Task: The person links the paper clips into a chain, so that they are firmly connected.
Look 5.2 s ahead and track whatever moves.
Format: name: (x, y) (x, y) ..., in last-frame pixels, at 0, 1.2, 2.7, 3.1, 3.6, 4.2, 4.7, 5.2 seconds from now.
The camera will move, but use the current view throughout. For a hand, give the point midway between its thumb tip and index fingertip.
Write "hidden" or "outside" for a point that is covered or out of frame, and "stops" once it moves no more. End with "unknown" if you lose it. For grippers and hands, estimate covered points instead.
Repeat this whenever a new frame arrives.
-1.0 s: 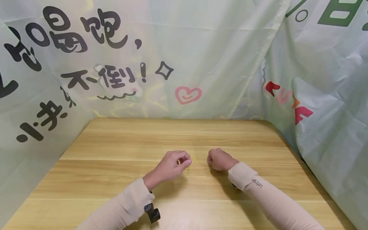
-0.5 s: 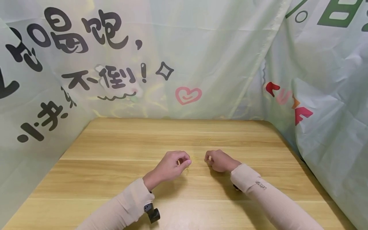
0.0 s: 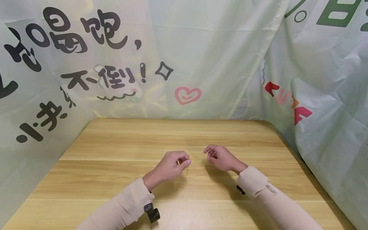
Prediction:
yellow paper clip: (207, 157) (201, 155) (197, 158) (197, 158) (195, 158) (195, 158) hidden hidden
right hand: (209, 157) (202, 156) (201, 157) (200, 155) (198, 155) (197, 153) (197, 158) (197, 170)

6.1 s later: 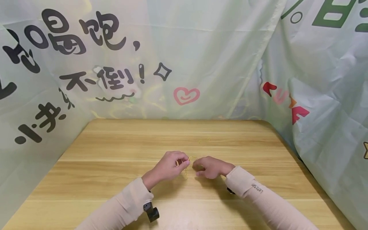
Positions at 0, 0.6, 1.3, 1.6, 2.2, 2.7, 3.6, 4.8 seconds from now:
yellow paper clip: hidden (201, 170) (205, 171) (201, 168) (198, 158) (195, 159) (194, 162) (194, 156)
right hand: (197, 172) (205, 173) (211, 173) (206, 169) (201, 161) (201, 160) (199, 164) (200, 154)

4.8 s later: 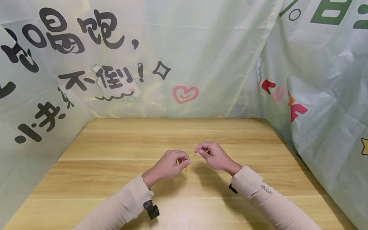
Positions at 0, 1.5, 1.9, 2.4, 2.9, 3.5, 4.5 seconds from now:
right hand: (199, 152) (197, 155) (197, 156) (199, 151) (197, 151) (199, 151) (207, 167)

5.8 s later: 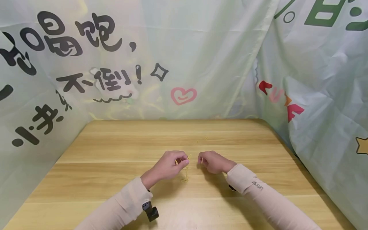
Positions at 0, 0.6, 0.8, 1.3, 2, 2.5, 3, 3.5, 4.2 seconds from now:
yellow paper clip: (201, 162) (198, 158) (197, 157) (195, 155) (195, 157) (194, 155) stops
right hand: (207, 164) (200, 159) (201, 158) (198, 155) (200, 156) (198, 155) stops

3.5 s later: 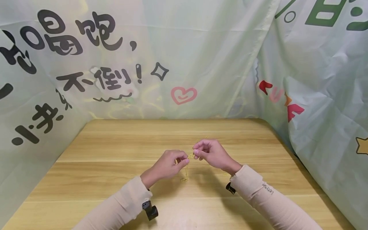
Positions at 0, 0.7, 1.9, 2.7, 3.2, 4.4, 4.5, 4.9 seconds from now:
right hand: (196, 152) (197, 153) (196, 153) (196, 151) (195, 152) (192, 150) (192, 150) (198, 143)

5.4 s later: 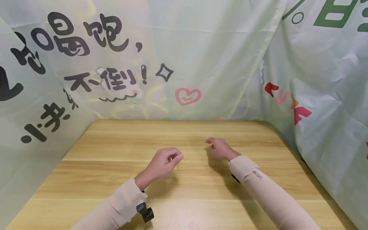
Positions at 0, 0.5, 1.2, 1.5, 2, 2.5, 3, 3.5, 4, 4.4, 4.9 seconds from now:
yellow paper clip: (202, 142) (200, 151) (199, 169) (198, 167) (197, 164) (195, 160) (197, 155) (194, 153) stops
left hand: (185, 159) (186, 161) (188, 161) (189, 162) (189, 163) (189, 162) (190, 162) stops
right hand: (210, 145) (202, 153) (202, 171) (202, 166) (206, 167) (199, 161) (198, 156) (196, 155) (195, 156) (195, 158) (196, 152)

